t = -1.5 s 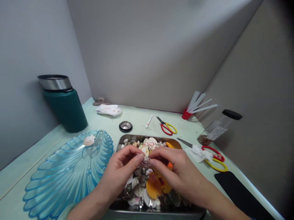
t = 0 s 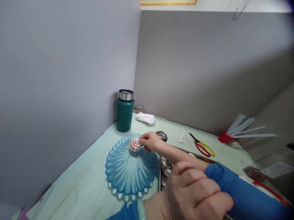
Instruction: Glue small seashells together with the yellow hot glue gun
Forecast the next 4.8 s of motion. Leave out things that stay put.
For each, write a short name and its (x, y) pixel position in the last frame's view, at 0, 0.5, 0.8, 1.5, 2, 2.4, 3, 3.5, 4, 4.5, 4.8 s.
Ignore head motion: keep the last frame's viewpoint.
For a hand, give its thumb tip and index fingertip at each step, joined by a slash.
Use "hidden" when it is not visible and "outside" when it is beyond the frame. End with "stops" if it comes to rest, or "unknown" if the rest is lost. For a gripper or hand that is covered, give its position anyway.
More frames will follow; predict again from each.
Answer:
yellow hot glue gun: (221, 195) (221, 195) (221, 195) (224, 191) (248, 179) (239, 179) (227, 179) stops
white seashell with tan markings: hidden hidden hidden (194, 165) (192, 164) (190, 159) (191, 170) (191, 170) (191, 167) (193, 167) (194, 170)
left hand: (222, 207)/(242, 205) (229, 215)/(245, 218) (197, 175)/(209, 172) (194, 166)/(192, 165) (190, 165)/(188, 165) (195, 161)/(190, 164) (199, 169)/(192, 171) (198, 168)/(192, 173) (191, 159)/(188, 169) (195, 163)/(189, 168) (195, 165)/(189, 171)
right hand: (138, 142)/(138, 140) (152, 140)/(150, 141) (206, 159)/(200, 161) (237, 202)/(219, 181) (238, 187)/(229, 175) unknown

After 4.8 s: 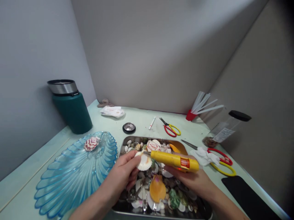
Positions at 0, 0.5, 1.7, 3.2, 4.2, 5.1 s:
white seashell with tan markings: (144, 161) (141, 158) (140, 156) (139, 164) (140, 167) (141, 168)
left hand: (144, 156)/(139, 164) (141, 152)/(136, 161) (139, 151)/(134, 160) (140, 154)/(138, 162) (141, 155)/(139, 166) (142, 157)/(140, 169)
right hand: (167, 167)/(168, 169) (167, 168)/(167, 169) (167, 168)/(163, 163) (167, 171)/(167, 169) (167, 171)/(167, 168) (167, 172)/(169, 174)

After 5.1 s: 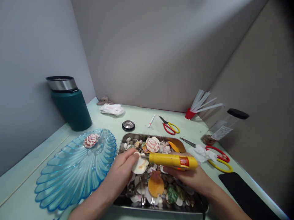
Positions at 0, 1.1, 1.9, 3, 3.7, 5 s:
yellow hot glue gun: (173, 160) (165, 169) (152, 180) stops
white seashell with tan markings: (140, 164) (128, 144) (116, 139) (115, 140) (113, 138) (113, 138)
left hand: (141, 153)/(139, 165) (126, 141)/(127, 149) (115, 139)/(117, 143) (115, 138)/(118, 144) (112, 137)/(113, 143) (112, 137)/(114, 142)
right hand: (166, 168)/(168, 169) (172, 172)/(164, 169) (132, 165)/(136, 163) (130, 156)/(131, 157) (131, 163)/(133, 164) (136, 177)/(137, 183)

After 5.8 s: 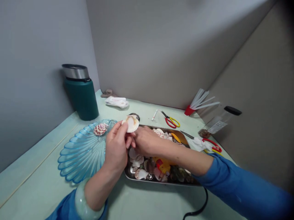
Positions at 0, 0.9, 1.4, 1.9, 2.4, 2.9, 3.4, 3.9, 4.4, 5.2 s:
white seashell with tan markings: (131, 123) (137, 126) (147, 136) (151, 141) (151, 141) (151, 142) (152, 142) (150, 140) (152, 140) (154, 140)
small metal pin clip: hidden (149, 129) (155, 131) (153, 135) (153, 134) (153, 135) (152, 136) (152, 134) (153, 135) (156, 136)
left hand: (131, 123)/(133, 127) (136, 125)/(138, 129) (147, 132)/(149, 134) (153, 136)/(153, 136) (154, 136)/(153, 136) (154, 137)/(154, 138) (151, 134)/(153, 139) (149, 133)/(151, 137) (150, 133)/(152, 136) (151, 136)/(154, 135)
right hand: (136, 146)/(135, 146) (155, 130)/(153, 132) (163, 132)/(160, 134) (160, 135)/(158, 137) (160, 136)/(159, 138) (160, 137)/(159, 139) (159, 136)/(158, 138) (159, 136)/(161, 141) (161, 135)/(162, 141) (164, 137)/(165, 143)

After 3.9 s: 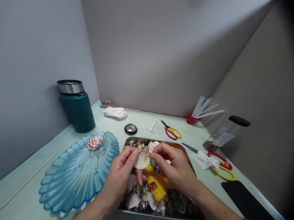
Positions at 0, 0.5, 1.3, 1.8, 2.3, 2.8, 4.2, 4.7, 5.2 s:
yellow hot glue gun: (156, 184) (156, 184) (156, 184) (156, 184) (156, 184) (156, 184) (169, 160) (167, 165) (166, 165)
white seashell with tan markings: (142, 159) (143, 160) (145, 160) (145, 161) (144, 160) (144, 160) (136, 153) stops
small metal pin clip: (144, 152) (145, 153) (147, 155) (147, 155) (147, 153) (146, 152) (137, 146) stops
left hand: (140, 151)/(143, 155) (141, 152)/(145, 154) (142, 155)/(146, 153) (141, 154)/(147, 154) (141, 153)/(148, 152) (141, 152)/(145, 149) (134, 146)/(139, 148) stops
right hand: (152, 154)/(154, 160) (153, 154)/(156, 161) (156, 157)/(157, 164) (156, 157)/(157, 164) (156, 154)/(158, 162) (158, 148)/(157, 157) (161, 171)/(161, 167) (158, 177)/(156, 169) (158, 176)/(159, 174)

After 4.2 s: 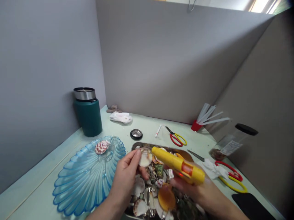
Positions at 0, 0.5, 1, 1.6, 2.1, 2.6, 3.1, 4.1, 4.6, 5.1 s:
yellow hot glue gun: (178, 166) (176, 172) (176, 172) (178, 172) (180, 173) (184, 168) (191, 170) (190, 170) (190, 166) (184, 173)
white seashell with tan markings: (145, 158) (144, 159) (145, 160) (146, 161) (147, 161) (157, 171) (160, 173) (161, 174) (160, 176) (153, 165)
small metal pin clip: (146, 151) (146, 152) (146, 153) (147, 153) (148, 154) (159, 164) (162, 165) (163, 166) (162, 168) (154, 158)
left hand: (143, 151)/(147, 153) (143, 152)/(147, 152) (144, 152)/(148, 154) (144, 153)/(148, 156) (144, 152)/(145, 157) (155, 161)/(155, 166) (157, 165)/(157, 160) (159, 166)/(160, 170) (158, 165)/(159, 169) (150, 157)/(151, 159)
right hand: (171, 177)/(170, 173) (167, 183)/(164, 175) (167, 182)/(168, 180) (168, 181)/(174, 183) (169, 180)/(174, 182) (168, 173)/(168, 173) (173, 169)/(173, 171) (174, 169)/(174, 170) (174, 171)/(173, 167) (170, 175)/(172, 179)

